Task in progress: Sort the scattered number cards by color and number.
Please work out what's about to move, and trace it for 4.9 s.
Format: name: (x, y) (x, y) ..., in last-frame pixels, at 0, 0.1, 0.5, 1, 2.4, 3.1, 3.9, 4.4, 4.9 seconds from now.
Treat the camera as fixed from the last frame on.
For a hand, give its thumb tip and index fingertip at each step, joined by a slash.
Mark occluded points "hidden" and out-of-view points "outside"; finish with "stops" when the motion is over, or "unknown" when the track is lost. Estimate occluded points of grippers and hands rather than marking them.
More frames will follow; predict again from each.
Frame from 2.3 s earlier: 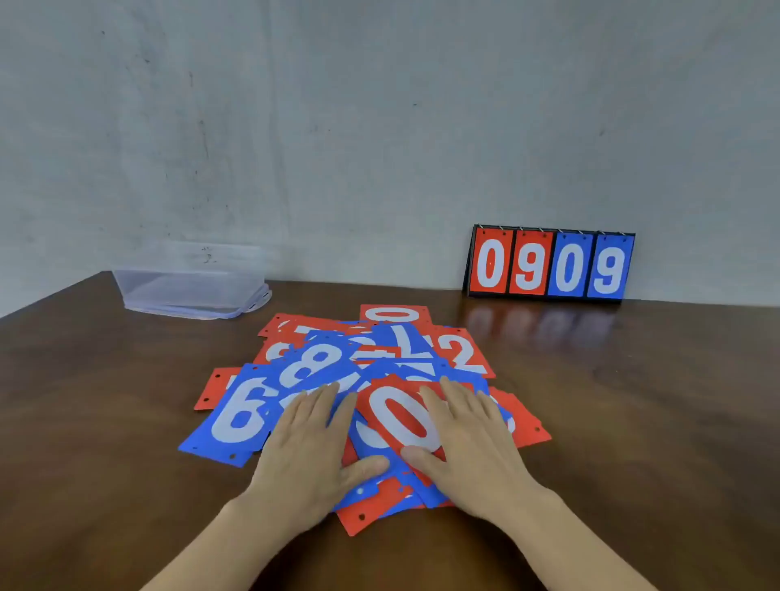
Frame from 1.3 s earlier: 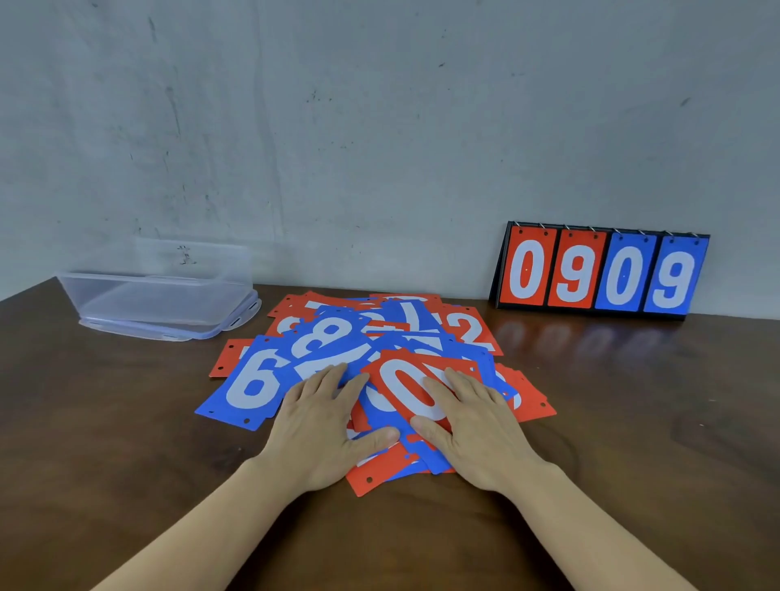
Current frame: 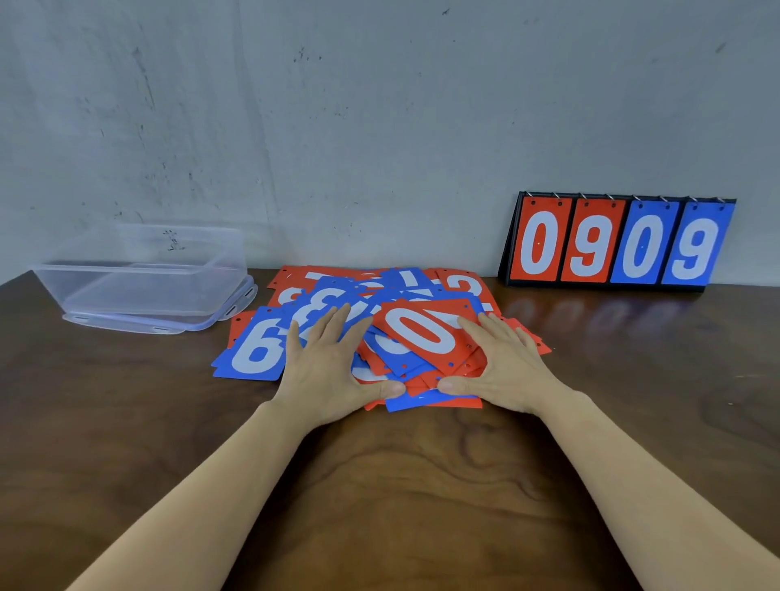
red 0 card: (422, 330) (422, 331) (430, 331) (437, 327) (331, 355) (114, 444) outside outside outside
red 4 card: hidden hidden hidden hidden (442, 319) (293, 479) (98, 490) (110, 482) (198, 481)
left hand: (402, 386)/(371, 312) (405, 390)/(372, 315) (400, 394)/(366, 318) (370, 395)/(330, 329) (299, 344)/(294, 340) (40, 449)/(55, 432) outside outside outside
right hand: (439, 383)/(457, 317) (435, 386)/(453, 319) (439, 371)/(459, 320) (454, 352)/(471, 303) (468, 320)/(491, 297) (310, 424)/(320, 383) (74, 499)/(102, 447) (82, 496)/(114, 444) (174, 498)/(195, 447)

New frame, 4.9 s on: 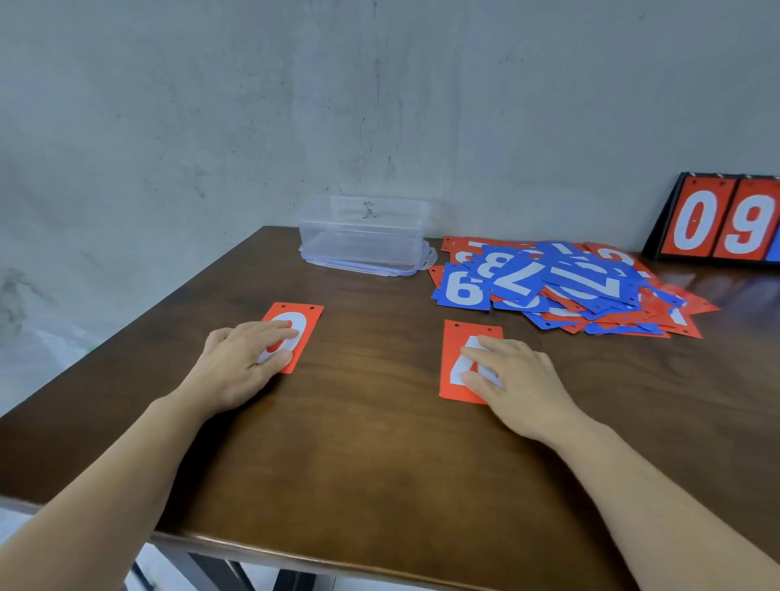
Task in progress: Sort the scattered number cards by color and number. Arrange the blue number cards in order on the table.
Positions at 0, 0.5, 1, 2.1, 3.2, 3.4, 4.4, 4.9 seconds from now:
red 4 card: (470, 362) (493, 360) (511, 367) stops
blue 7 card: (518, 279) (518, 279) (518, 279) (527, 265) (555, 231) (552, 231) hidden hidden
blue 7 card: (590, 283) (590, 283) (590, 283) (587, 274) (665, 254) (673, 262) (515, 245) (482, 267)
left hand: (286, 347)/(301, 330) (374, 348)/(384, 329) (461, 337)/(470, 318) (529, 287)/(500, 254) (548, 240)/(533, 232) (546, 232)/(534, 227) (505, 238)/(509, 225) (475, 256)/(474, 247)
right hand: (464, 367)/(457, 343) (488, 367)/(480, 341) (505, 372)/(495, 343) (582, 289)/(612, 262) (681, 266)/(680, 250) (685, 254)/(688, 248) (631, 248)/(637, 238) (577, 290)/(601, 259)

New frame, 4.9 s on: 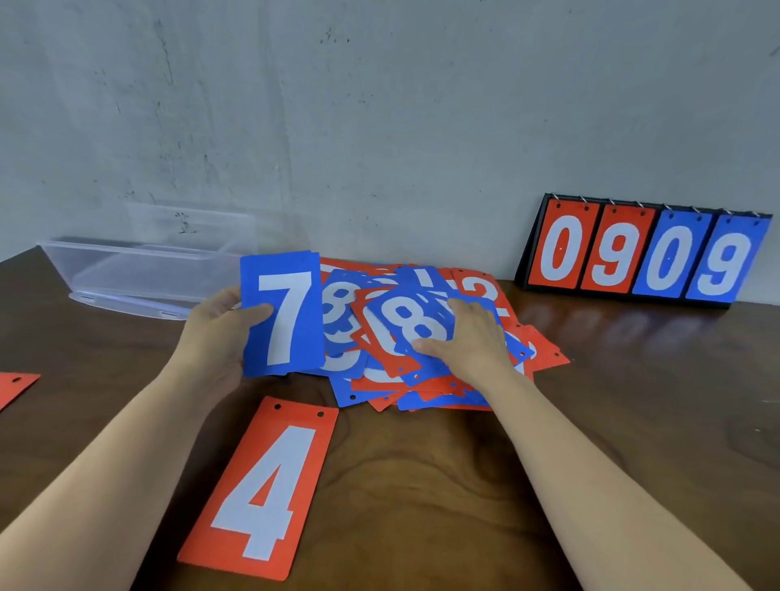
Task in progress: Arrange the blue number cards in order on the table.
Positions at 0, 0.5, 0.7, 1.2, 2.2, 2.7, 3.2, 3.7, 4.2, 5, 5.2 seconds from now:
blue 7 card: (282, 314) (305, 314) (304, 313) (317, 304) (483, 577) outside outside outside outside (598, 575) (600, 567)
blue 8 card: (412, 323) (464, 276) (504, 267) (548, 271) outside outside outside outside outside outside outside
left hand: (269, 301)/(270, 288) (292, 301)/(294, 288) (289, 300)/(290, 289) (301, 298)/(299, 285) outside/(476, 549) outside outside outside outside outside outside
right hand: (414, 337)/(451, 295) (477, 289)/(475, 296) (506, 296)/(509, 284) (558, 309)/(579, 282) outside outside outside outside outside outside outside

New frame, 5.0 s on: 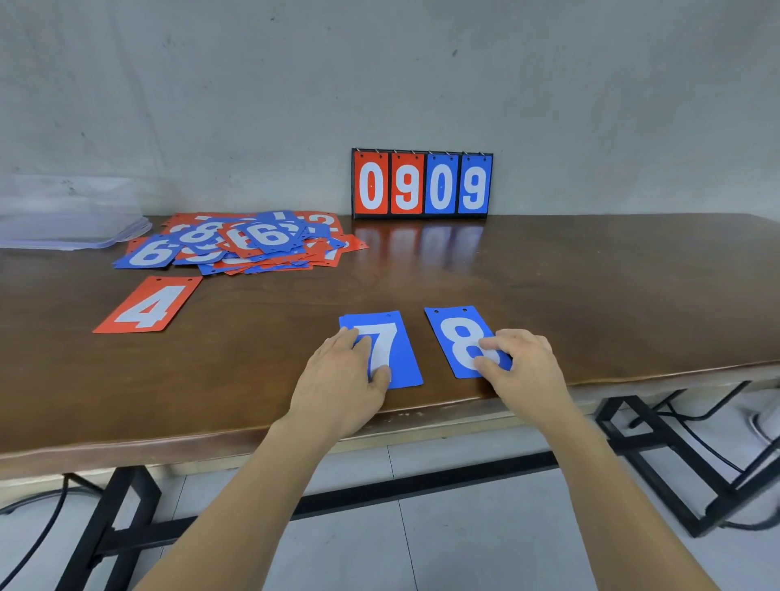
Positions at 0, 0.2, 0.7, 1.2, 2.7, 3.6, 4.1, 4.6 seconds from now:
blue 7 card: (379, 351) (381, 349) (380, 352) (356, 354) hidden (362, 356) stops
blue 8 card: (466, 341) (466, 341) (463, 341) (440, 343) hidden hidden (446, 352) (446, 352)
blue 9 card: (268, 235) (268, 235) (268, 235) (268, 235) (287, 229) (324, 169) (347, 145) (389, 188)
blue 5 card: hidden hidden hidden hidden hidden (287, 219) (273, 187) (283, 230)
left hand: (384, 360)/(369, 348) (388, 360)/(372, 345) (386, 361)/(368, 336) (363, 363)/(346, 331) (235, 234)/(225, 213) (279, 233)/(267, 217) (262, 184)/(262, 178) (262, 211)/(260, 212)
right hand: (478, 352)/(482, 336) (479, 351)/(484, 336) (477, 351)/(482, 338) (452, 355)/(455, 342) (290, 241)/(307, 234) (336, 197)/(342, 184) (374, 167)/(382, 170) (414, 212)/(418, 203)

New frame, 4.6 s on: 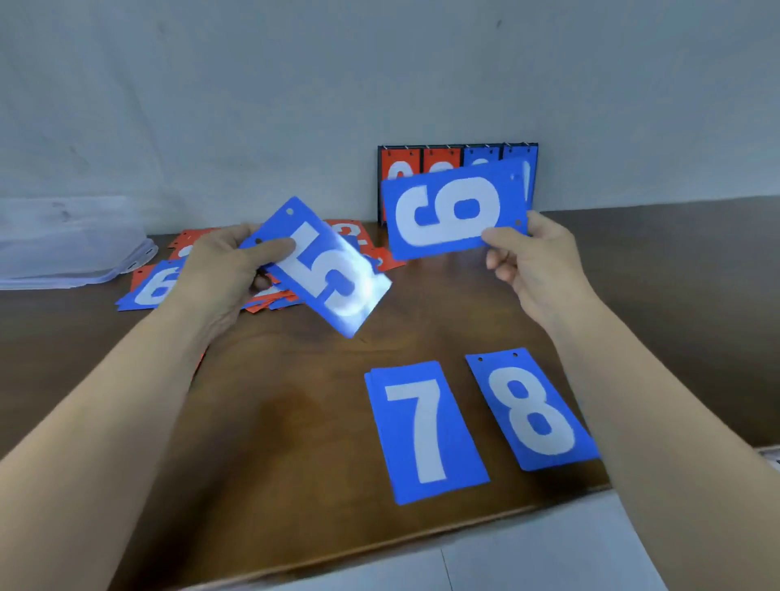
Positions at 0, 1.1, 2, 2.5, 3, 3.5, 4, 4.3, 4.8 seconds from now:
blue 8 card: (531, 408) (531, 408) (508, 396) (507, 415) stops
blue 9 card: (455, 211) (633, 407) (637, 414) (624, 403) (588, 409) stops
blue 5 card: (318, 266) (355, 365) (300, 424) (313, 421) (321, 416) (315, 416) (281, 423) (274, 420) (273, 416)
left hand: (291, 245)/(289, 245) (388, 335)/(369, 347) (291, 388)/(269, 358) (349, 463)/(344, 396) (347, 446)/(341, 394) (275, 482)/(272, 420) (218, 489)/(219, 424) (205, 490)/(207, 425) (202, 490)/(204, 427)
right hand: (482, 237)/(487, 226) (630, 358)/(632, 366) (501, 410)/(499, 385) (624, 407)/(608, 421) (573, 388)/(556, 421) (282, 503)/(294, 494) (211, 500)/(235, 461) (201, 504)/(223, 474) (193, 504)/(218, 469)

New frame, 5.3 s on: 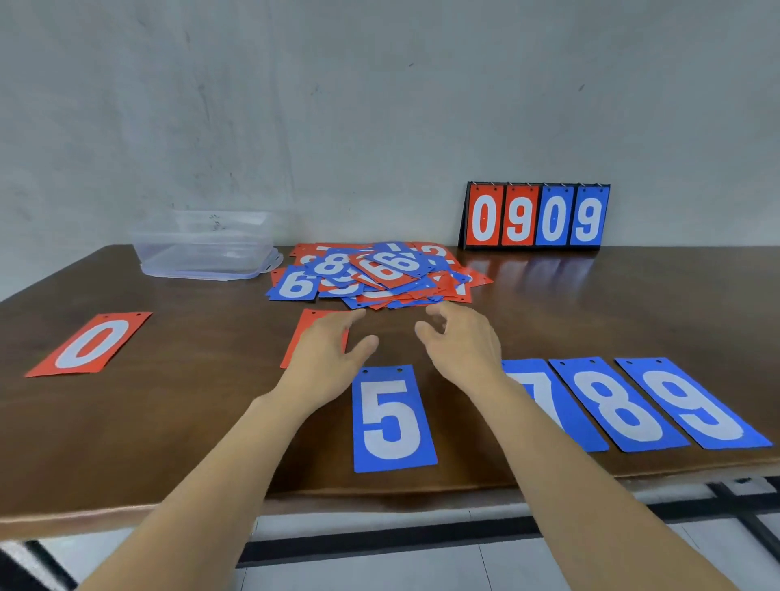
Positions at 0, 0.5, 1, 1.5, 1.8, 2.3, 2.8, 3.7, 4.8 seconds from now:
red 9 card: (380, 268) (380, 268) (380, 267) (386, 252) (361, 216) (340, 225) (337, 205) (510, 260) (591, 331)
blue 9 card: (401, 262) (401, 262) (400, 263) (426, 238) (419, 213) (407, 198) (422, 207) (623, 286) (673, 409)
left hand: (376, 334)/(365, 300) (369, 273)/(349, 252) (391, 278)/(350, 252) (370, 253)/(355, 238) (347, 216)/(346, 210) (335, 220)/(331, 225) (327, 209)/(327, 210) (500, 228)/(492, 233) (570, 293)/(555, 290)
right hand: (418, 318)/(429, 300) (409, 265)/(425, 269) (394, 274)/(422, 253) (434, 251)/(441, 243) (431, 223)/(431, 228) (426, 225)/(432, 224) (450, 207)/(447, 207) (624, 264)/(617, 270) (675, 368)/(671, 358)

